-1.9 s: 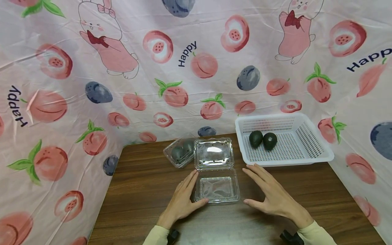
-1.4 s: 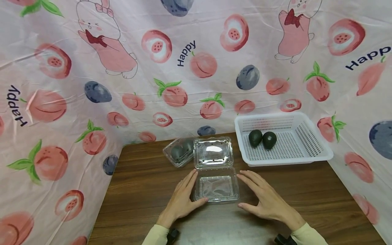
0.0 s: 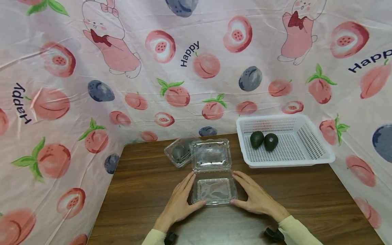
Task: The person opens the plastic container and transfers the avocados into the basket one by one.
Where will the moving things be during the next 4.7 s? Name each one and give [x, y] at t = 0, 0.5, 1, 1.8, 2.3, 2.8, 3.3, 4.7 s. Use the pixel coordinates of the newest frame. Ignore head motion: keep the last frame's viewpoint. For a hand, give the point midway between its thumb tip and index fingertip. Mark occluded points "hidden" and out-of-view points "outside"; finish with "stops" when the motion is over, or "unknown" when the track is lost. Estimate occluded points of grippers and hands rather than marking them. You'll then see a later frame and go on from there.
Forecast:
empty clear plastic clamshell container: [213, 174] [206, 177] [198, 180] [184, 184] [173, 184] [166, 183] [158, 182] [147, 177]
right hand: [224, 186] [218, 190] [210, 192] [196, 195] [186, 195] [179, 194] [171, 193] [158, 185]

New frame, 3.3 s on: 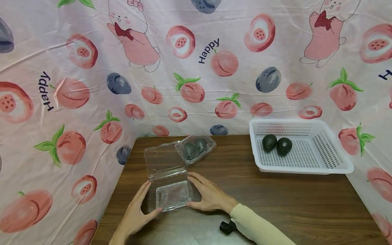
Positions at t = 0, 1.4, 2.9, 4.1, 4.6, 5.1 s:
empty clear plastic clamshell container: [168, 177] [157, 172] [150, 161] [147, 158] stops
left hand: [151, 193] [138, 184] [130, 173] [127, 169] [130, 166] [140, 164]
right hand: [181, 189] [167, 180] [159, 166] [153, 164] [153, 162] [166, 158]

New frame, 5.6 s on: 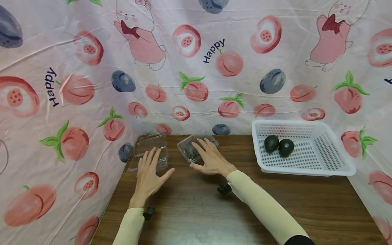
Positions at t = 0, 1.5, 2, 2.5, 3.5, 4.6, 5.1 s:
clear plastic clamshell container with two avocados: [197, 148] [197, 148] [198, 147] [200, 149] [209, 158] [222, 171] [225, 176]
left hand: [160, 159] [185, 150] [185, 149] [185, 152] [193, 160] [203, 172] [206, 176]
right hand: [185, 153] [205, 143] [204, 143] [207, 146] [216, 158] [229, 175] [232, 182]

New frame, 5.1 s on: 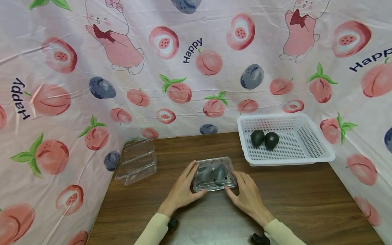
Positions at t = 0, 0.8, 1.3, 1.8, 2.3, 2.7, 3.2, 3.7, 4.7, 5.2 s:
right hand: [222, 180] [221, 182] [216, 180] [215, 179] stops

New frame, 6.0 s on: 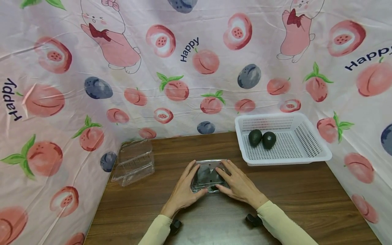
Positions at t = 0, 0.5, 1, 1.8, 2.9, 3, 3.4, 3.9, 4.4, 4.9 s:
right hand: [210, 176] [210, 176] [209, 176] [210, 174] [211, 173] [211, 172] [211, 169] [212, 166] [213, 167] [216, 167]

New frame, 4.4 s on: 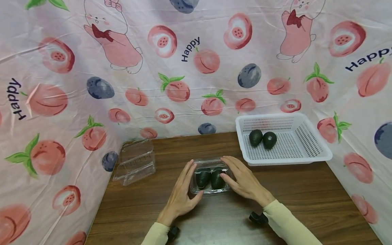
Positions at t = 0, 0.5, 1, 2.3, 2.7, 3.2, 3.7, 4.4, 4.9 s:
clear plastic clamshell container with two avocados: [210, 176] [211, 175] [211, 174] [211, 171] [211, 169] [211, 167] stops
left hand: [193, 177] [193, 174] [193, 169] [192, 157] [192, 151] [191, 145] [189, 142] [188, 143] [188, 146]
right hand: [214, 166] [217, 166] [221, 167] [222, 174] stops

